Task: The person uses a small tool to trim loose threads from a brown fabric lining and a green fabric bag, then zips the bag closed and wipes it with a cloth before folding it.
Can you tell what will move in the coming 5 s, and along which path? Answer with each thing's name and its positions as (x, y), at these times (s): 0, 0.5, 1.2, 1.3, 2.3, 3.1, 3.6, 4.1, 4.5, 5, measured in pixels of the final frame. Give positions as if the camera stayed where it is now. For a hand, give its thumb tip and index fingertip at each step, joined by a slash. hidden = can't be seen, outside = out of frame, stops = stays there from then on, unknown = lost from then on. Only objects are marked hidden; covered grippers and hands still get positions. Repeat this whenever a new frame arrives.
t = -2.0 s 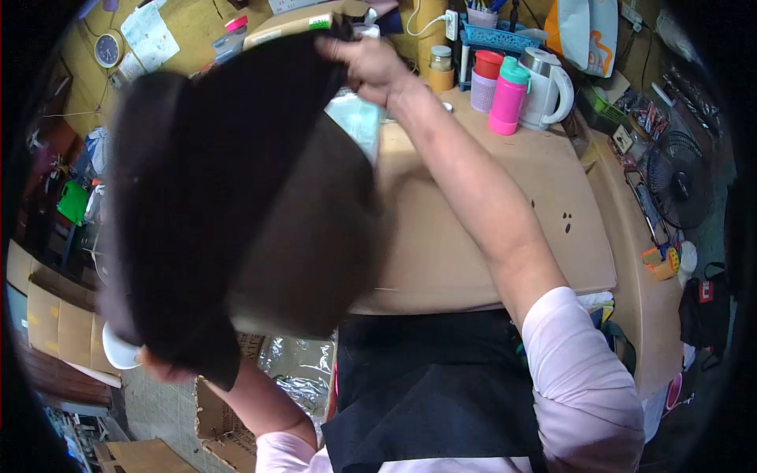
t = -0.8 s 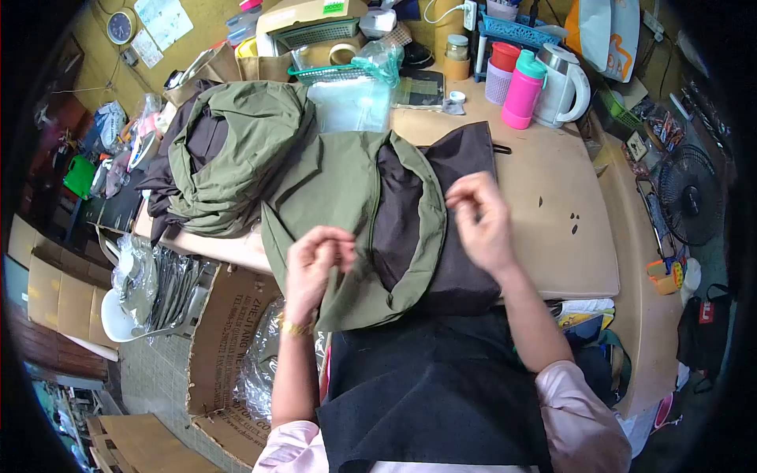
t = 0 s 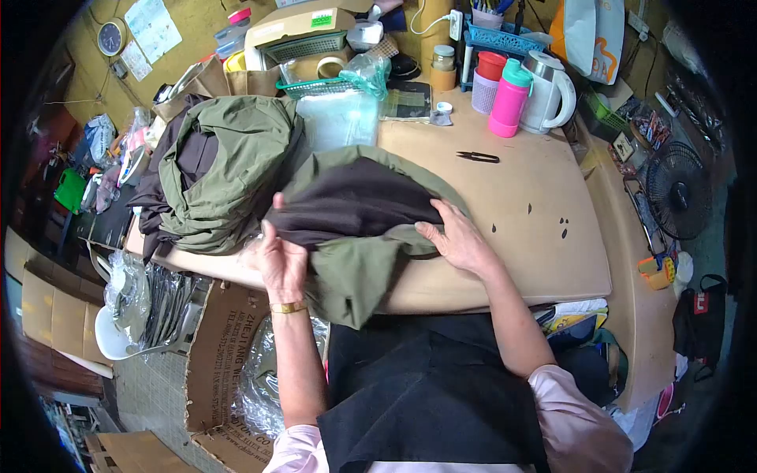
green fabric bag with brown lining: (361, 225) (387, 240) (435, 257) (439, 256) (468, 201) (474, 350) (516, 333) (507, 304) (466, 336) (489, 298)
left hand: (276, 217)/(288, 196) (352, 288)/(360, 283) (423, 270)/(405, 255) (422, 268)/(404, 257) (457, 335)/(463, 328) (424, 249)/(436, 263) (511, 322)/(523, 305) (438, 176)/(429, 189) (418, 210)/(414, 236) (416, 215)/(410, 227)
right hand: (414, 226)/(437, 198) (502, 196)/(485, 177) (535, 240)/(532, 234) (539, 237)/(537, 224) (448, 211)/(443, 185) (460, 231)/(451, 203) (476, 205)/(465, 174) (477, 135)/(462, 108) (478, 227)/(467, 197) (481, 242)/(471, 213)

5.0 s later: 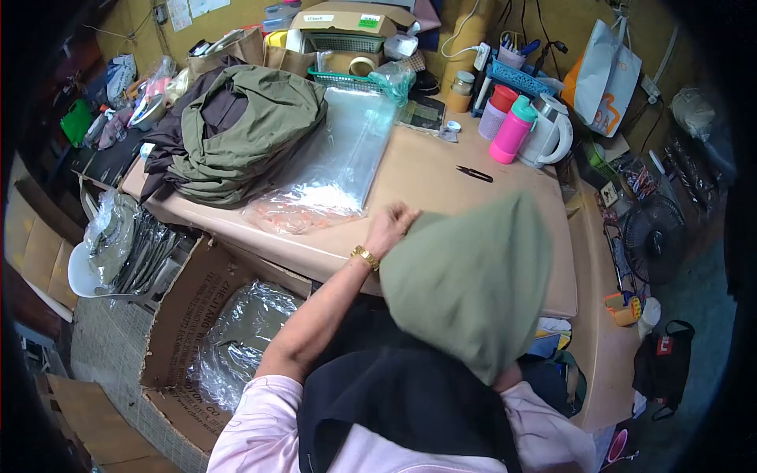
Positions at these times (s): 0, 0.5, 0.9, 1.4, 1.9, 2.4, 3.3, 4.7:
green fabric bag with brown lining: (467, 284) (452, 122) (391, 189) (383, 177) (378, 214) (367, 111) (400, 212) (410, 199)
left hand: (415, 204)/(407, 215) (459, 278)/(467, 254) (364, 217)/(361, 189) (361, 240)/(347, 218) (380, 274)/(374, 249) (345, 201)/(330, 184) (393, 207)/(392, 198) (375, 239)/(372, 210)
right hand: (469, 229)/(464, 207) (436, 144)/(428, 117) (391, 226)/(387, 209) (431, 226)/(439, 217) (409, 191)/(414, 212) (439, 193)/(443, 184) (475, 228)/(484, 202) (419, 258)/(434, 228)

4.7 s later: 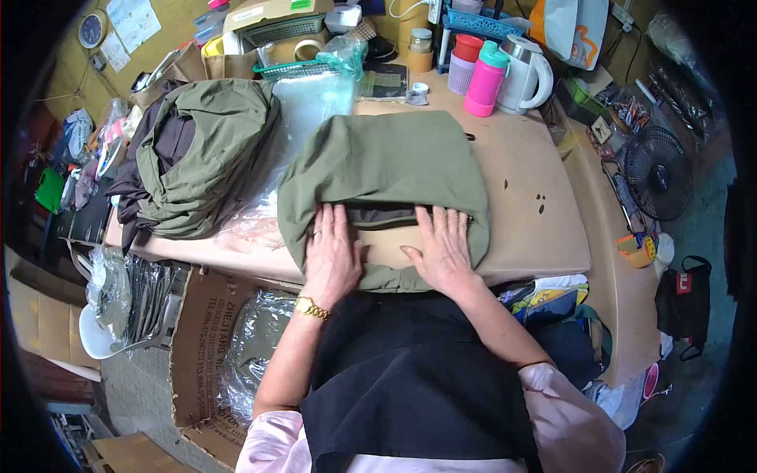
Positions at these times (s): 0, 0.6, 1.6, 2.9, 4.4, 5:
green fabric bag with brown lining: (384, 183) (372, 190) (359, 206) (380, 205) (379, 182) (382, 180)
left hand: (356, 237)/(345, 206) (259, 133)/(251, 133) (358, 228)/(353, 210) (353, 236)/(340, 237) (375, 229)/(372, 216) (381, 207)/(379, 182)
right hand: (409, 246)/(419, 209) (423, 250)/(416, 222) (451, 199)/(474, 165) (478, 203)/(479, 200) (392, 249)/(393, 221) (395, 253)/(395, 230)

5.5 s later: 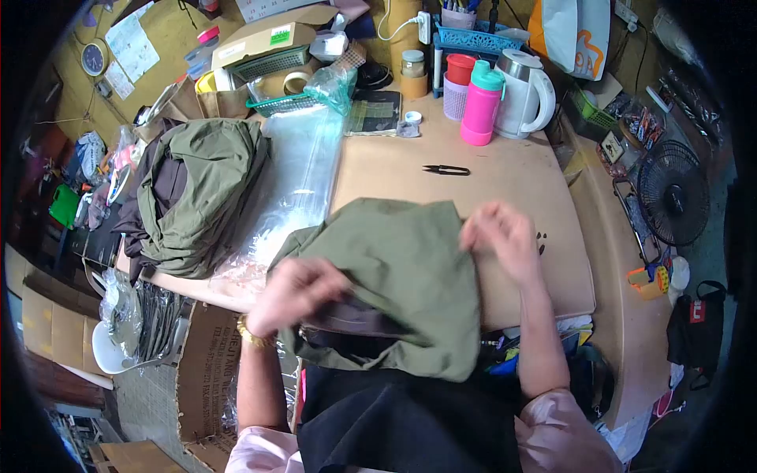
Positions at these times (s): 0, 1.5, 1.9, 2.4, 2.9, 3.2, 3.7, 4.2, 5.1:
green fabric bag with brown lining: (390, 284) (393, 225) (393, 228) (401, 235) (377, 251) (359, 253) (330, 265) (301, 281) (340, 264)
left hand: (346, 285)/(343, 279) (325, 318)/(323, 291) (340, 284)/(327, 282) (345, 306)/(337, 296) (336, 311)/(331, 303) (295, 314)/(294, 312) (387, 261)/(381, 249) (409, 261)/(399, 251) (362, 295)/(350, 293)
right hand: (463, 233)/(463, 234) (425, 249)/(445, 233) (422, 255)/(429, 250) (352, 308)/(355, 296) (352, 302)/(352, 299) (441, 256)/(442, 257) (397, 283)/(399, 281) (364, 304)/(368, 302) (377, 279)/(380, 277)

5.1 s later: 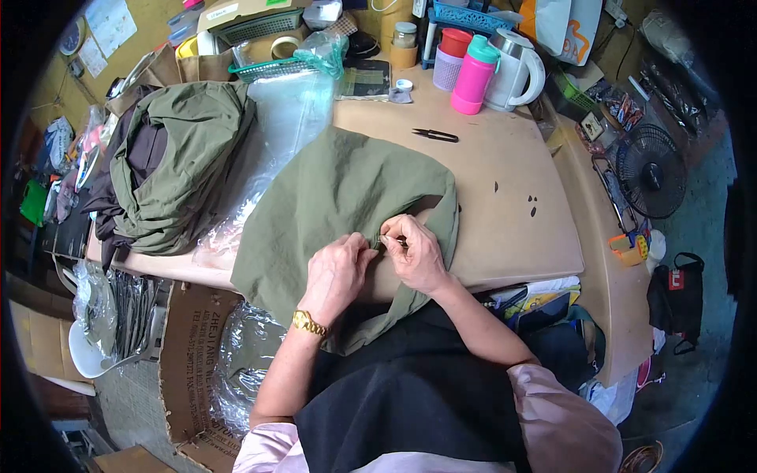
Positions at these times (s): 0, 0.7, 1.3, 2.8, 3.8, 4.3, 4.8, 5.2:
green fabric bag with brown lining: (349, 219) (371, 219) (354, 219) (351, 212) (373, 208) (355, 210) (354, 208) (356, 217)
left hand: (374, 250)/(361, 250) (396, 246)/(385, 239) (379, 249)/(380, 231) (407, 253)/(389, 244) (393, 238)/(379, 244) (380, 240)/(371, 245) (374, 243)/(367, 242) (386, 247)/(380, 247)
right hand: (388, 234)/(392, 231) (420, 223)/(423, 224) (411, 228)/(414, 215) (411, 204)/(413, 203) (397, 230)/(396, 219) (397, 223)/(398, 218) (406, 223)/(408, 222) (391, 258)/(395, 238)

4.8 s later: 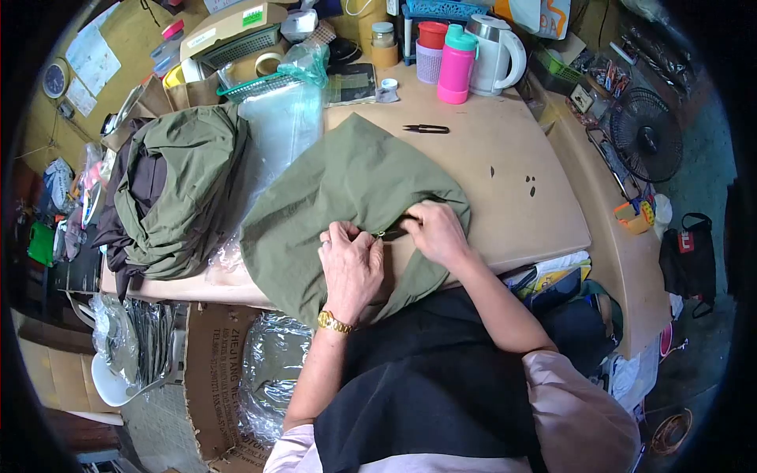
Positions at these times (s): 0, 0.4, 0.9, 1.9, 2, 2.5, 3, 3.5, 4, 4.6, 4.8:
green fabric bag with brown lining: (352, 210) (355, 219) (363, 217) (350, 228) (354, 223) (361, 244) (348, 223) (340, 229) (338, 223) (341, 227) (338, 230)
left hand: (376, 241)/(369, 242) (387, 244)/(382, 245) (388, 259)/(384, 254) (387, 251)/(381, 248) (393, 247)/(386, 244) (428, 213)/(405, 232) (405, 189)/(399, 193) (404, 246)/(382, 237) (397, 225)/(378, 227) (393, 238)/(383, 244) (394, 245)/(384, 253)
right hand: (406, 219)/(407, 217) (394, 255)/(395, 234) (397, 250)/(394, 242) (428, 220)/(428, 220) (434, 216)/(433, 216) (413, 237)/(419, 237) (411, 233)/(411, 227) (401, 228)/(401, 219) (400, 216)/(403, 214) (402, 224)/(406, 223) (399, 216)/(401, 215)

